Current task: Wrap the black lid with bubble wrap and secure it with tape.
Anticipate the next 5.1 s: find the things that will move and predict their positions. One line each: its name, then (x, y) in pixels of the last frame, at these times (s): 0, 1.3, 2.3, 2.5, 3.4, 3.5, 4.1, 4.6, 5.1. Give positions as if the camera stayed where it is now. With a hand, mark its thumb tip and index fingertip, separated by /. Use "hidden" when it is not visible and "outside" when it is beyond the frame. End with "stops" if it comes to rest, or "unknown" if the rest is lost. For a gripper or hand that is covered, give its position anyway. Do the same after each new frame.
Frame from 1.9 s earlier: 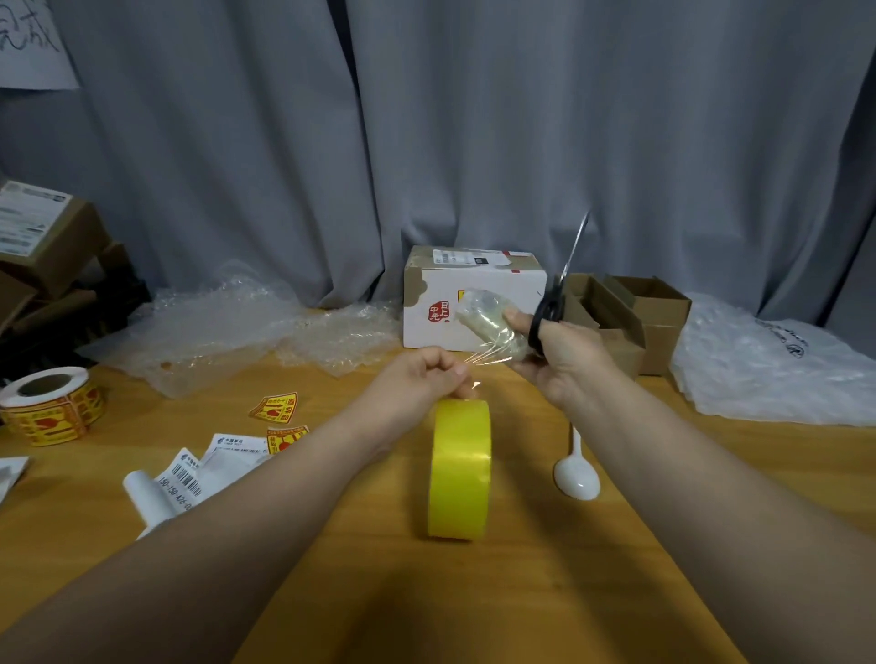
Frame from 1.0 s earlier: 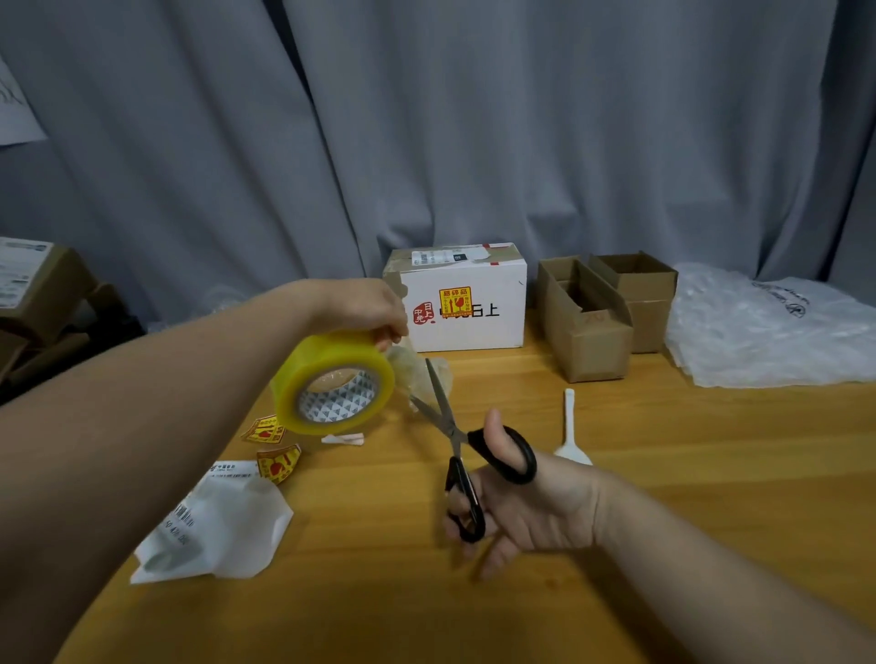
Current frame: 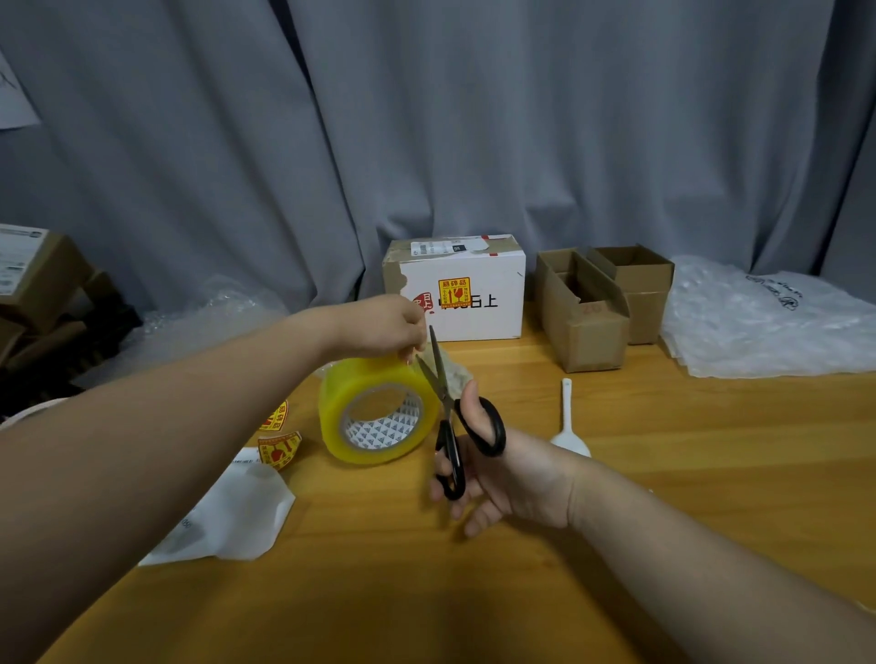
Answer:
yellowish packing tape roll: (379, 408) (380, 439) (407, 443) (406, 444) (424, 432) (428, 431) (425, 425) (379, 458) (382, 468)
black-handled scissors: (452, 408) (474, 396) (504, 444) (504, 444) (504, 444) (504, 444) (504, 444) (504, 444) (494, 416)
bubble-wrapped lid: (449, 372) (432, 381) (470, 416) (470, 416) (470, 416) (470, 416) (470, 416) (445, 405) (477, 352)
left hand: (427, 331)/(424, 350) (413, 336)/(407, 355) (434, 344)/(440, 345) (438, 360)/(437, 345) (434, 384)/(430, 362) (435, 391)/(437, 362) (438, 406)/(445, 372) (417, 487)/(430, 438) (475, 388)/(461, 403)
right hand: (467, 378)/(443, 472) (463, 415)/(489, 432) (443, 328)/(442, 321) (432, 337)/(438, 340) (430, 324)/(434, 336) (438, 331)/(447, 344) (452, 367)/(445, 356) (450, 408)/(460, 375) (470, 360)/(490, 343)

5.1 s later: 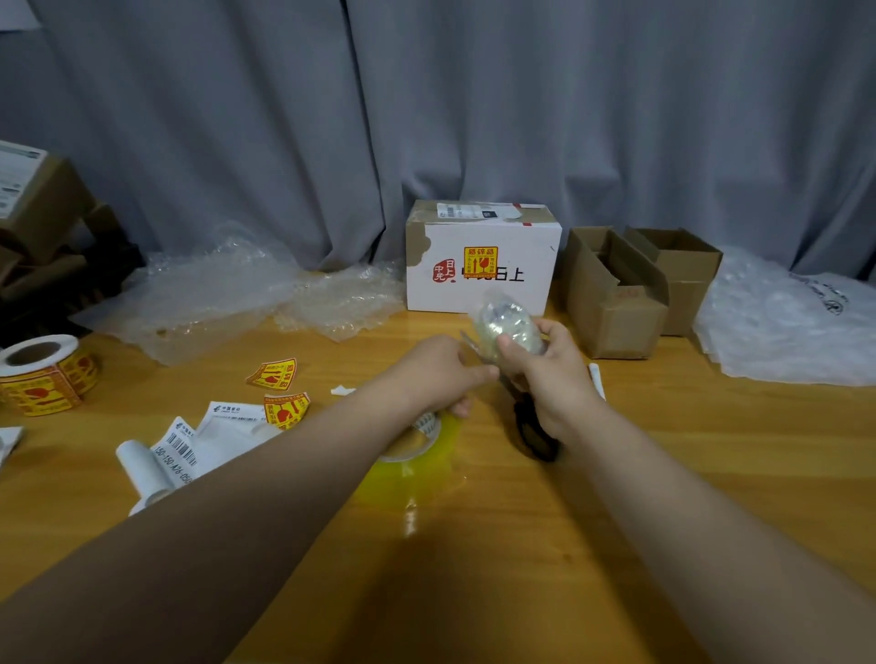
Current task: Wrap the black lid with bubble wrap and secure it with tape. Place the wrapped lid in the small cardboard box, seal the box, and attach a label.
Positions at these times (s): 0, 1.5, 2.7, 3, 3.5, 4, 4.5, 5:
black-handled scissors: (517, 397) (508, 429) (515, 444) stops
bubble-wrapped lid: (506, 327) (585, 320) (491, 360) (477, 365) (611, 293) (693, 237) (696, 142) (518, 272)
small brown cardboard box: (677, 278) (677, 278) (677, 278) (677, 278) (677, 278) (674, 272) (665, 108) (459, 311)
left hand: (501, 366)/(482, 380) (516, 388)/(503, 407) (489, 365)/(449, 304) (480, 354)/(453, 302) (567, 278)/(555, 258) (607, 294)/(614, 269) (605, 188)/(625, 92) (408, 321)/(415, 311)
right hand: (497, 336)/(519, 319) (559, 320)/(571, 310) (460, 344)/(459, 358) (450, 328)/(437, 358) (630, 253)/(592, 270) (666, 266)/(681, 239) (655, 166)/(686, 110) (498, 312)/(488, 264)

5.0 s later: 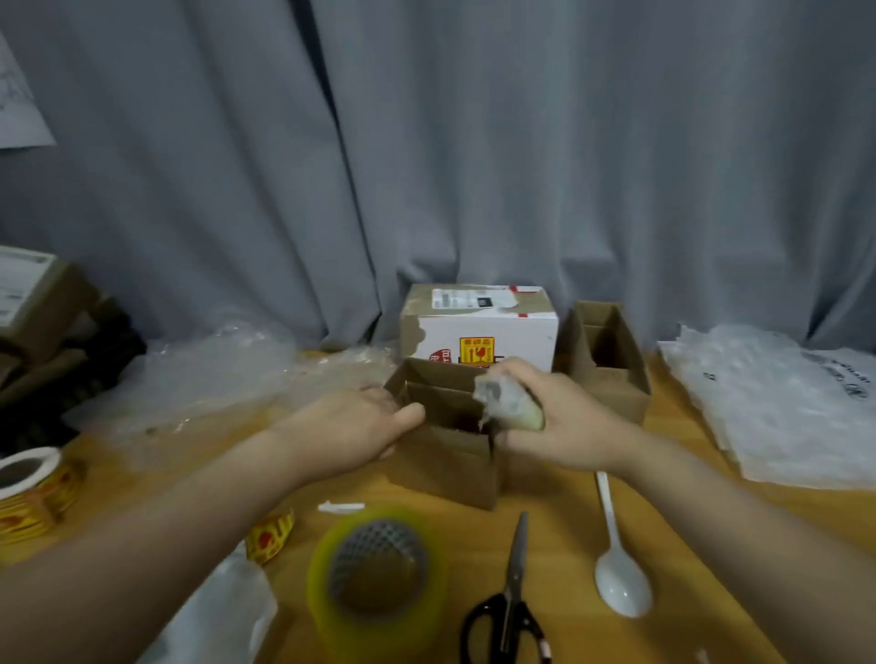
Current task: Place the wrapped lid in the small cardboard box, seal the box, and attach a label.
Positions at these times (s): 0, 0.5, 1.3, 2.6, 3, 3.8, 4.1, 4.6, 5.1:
bubble-wrapped lid: (508, 403) (445, 392) hidden hidden hidden hidden hidden hidden hidden
small brown cardboard box: (449, 433) (448, 422) (435, 410) stops
clear bubble wrap sheet: (212, 376) (212, 376) (212, 376) (291, 338) (333, 367) (410, 337) (421, 324) (390, 322) (380, 344)
clear bubble wrap sheet: (171, 411) (171, 411) (171, 411) (221, 389) (241, 361) (213, 313) (212, 374) (177, 396) (177, 396)
left hand: (397, 438)/(405, 425) (418, 426)/(426, 424) (271, 382)/(274, 370) (204, 314)/(201, 317) (182, 341)/(154, 332) (210, 315)/(211, 313) (195, 392)/(188, 393) (303, 319)/(308, 334) (311, 255)/(323, 285)
right hand: (489, 438)/(477, 386) (452, 415)/(434, 376) (327, 354)/(319, 352) (211, 319)/(282, 307) (308, 321)/(307, 313) (423, 278)/(411, 271) (425, 257)/(418, 267) (376, 260)/(387, 280) (395, 280)/(426, 231)

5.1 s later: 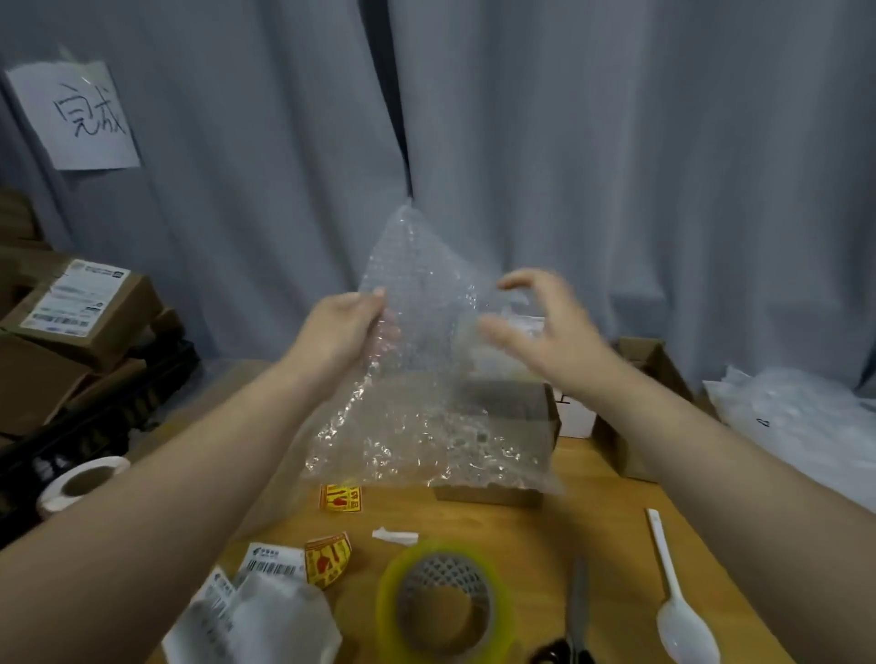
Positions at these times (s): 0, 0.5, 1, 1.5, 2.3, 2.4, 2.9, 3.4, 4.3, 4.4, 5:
clear bubble wrap sheet: (424, 370) (432, 386) (456, 381) (492, 362) (500, 392) (495, 400) (499, 437) (503, 436) (505, 425) stops
left hand: (388, 291)/(398, 320) (427, 329)/(433, 331) (428, 362)/(407, 333) (462, 346)/(454, 332) (470, 451)/(473, 429) (460, 443)/(458, 443) (466, 461)/(467, 458) (467, 460)/(467, 456) (484, 454)/(482, 450) (482, 450)/(482, 446) (490, 441)/(492, 459)
right hand: (476, 322)/(501, 273) (387, 370)/(404, 300) (451, 362)/(489, 351) (524, 320)/(508, 296) (495, 416)/(502, 435) (495, 404)/(488, 408) (485, 385)/(475, 402) (479, 403)/(470, 413) (528, 431)/(512, 403) (526, 427)/(514, 403) (494, 413)/(491, 377)

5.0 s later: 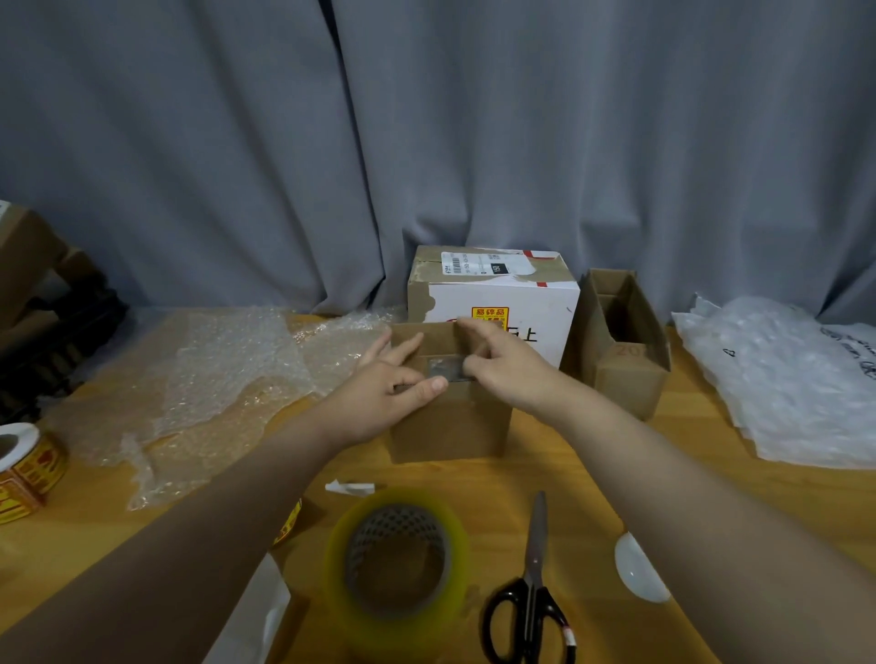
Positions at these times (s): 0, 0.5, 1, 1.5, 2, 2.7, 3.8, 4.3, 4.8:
yellowish packing tape roll: (397, 568) (397, 568) (397, 568) (397, 568) (401, 589) (390, 531) (553, 376) (524, 361) (496, 362)
small brown cardboard box: (448, 404) (449, 406) (448, 416) (457, 424) (456, 442) (456, 442) (452, 413) (471, 430) (469, 429)
left hand: (445, 387)/(449, 406) (445, 372)/(418, 319) (444, 404)/(438, 364) (458, 420)/(438, 370) (450, 652)/(482, 528) (436, 456)/(434, 466) (449, 411)/(437, 346) (451, 393)/(459, 378) (408, 342)/(405, 363)
right hand: (452, 356)/(449, 316) (463, 365)/(464, 333) (442, 391)/(447, 350) (456, 391)/(455, 349) (481, 462)/(481, 399) (490, 477)/(484, 459) (505, 281)/(511, 308) (440, 301)/(453, 314) (407, 328)/(421, 311)

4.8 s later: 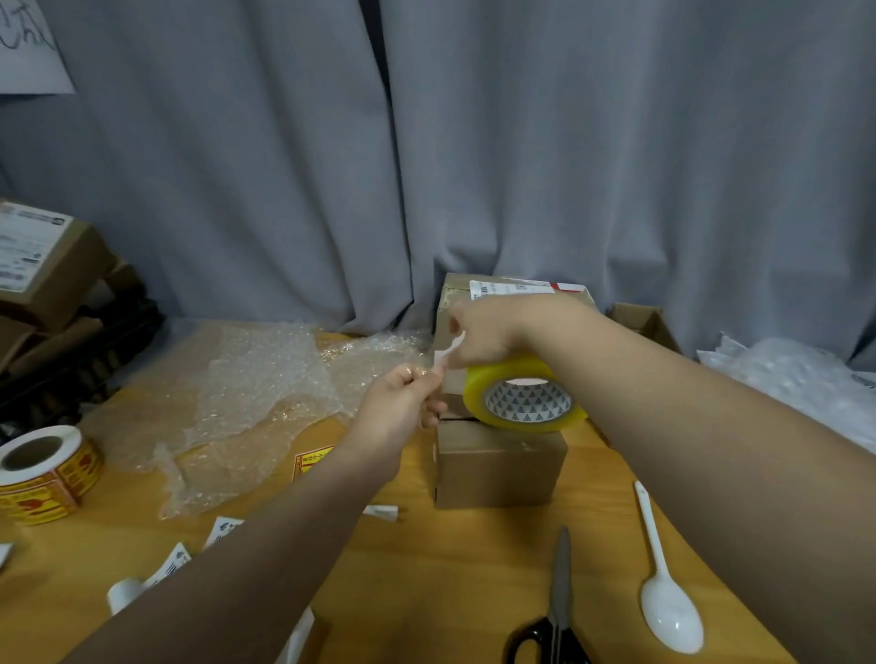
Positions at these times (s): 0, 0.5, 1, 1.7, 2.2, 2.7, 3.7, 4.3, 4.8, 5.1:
yellowish packing tape roll: (524, 392) (507, 378) (559, 383) (523, 389) (516, 391) (522, 370) (618, 463) (616, 476) (485, 520) (470, 513)
small brown cardboard box: (497, 459) (497, 459) (497, 459) (497, 459) (497, 459) (502, 456) (492, 458) (490, 459) (498, 435) (519, 449)
left hand: (440, 368)/(437, 388) (420, 370)/(430, 390) (401, 384)/(410, 389) (423, 420)/(407, 433) (419, 405)/(388, 388) (493, 468)/(466, 385) (468, 475)/(465, 389) (550, 462)/(536, 400) (509, 420)/(497, 413) (510, 443)/(512, 422)
right hand: (441, 354)/(454, 338) (465, 311)/(504, 331) (485, 346)/(515, 344) (464, 350)/(470, 346) (448, 345)/(473, 343) (481, 323)/(513, 329) (524, 429)/(542, 388) (531, 423)/(555, 401) (514, 453)/(503, 449) (509, 404)/(500, 376)

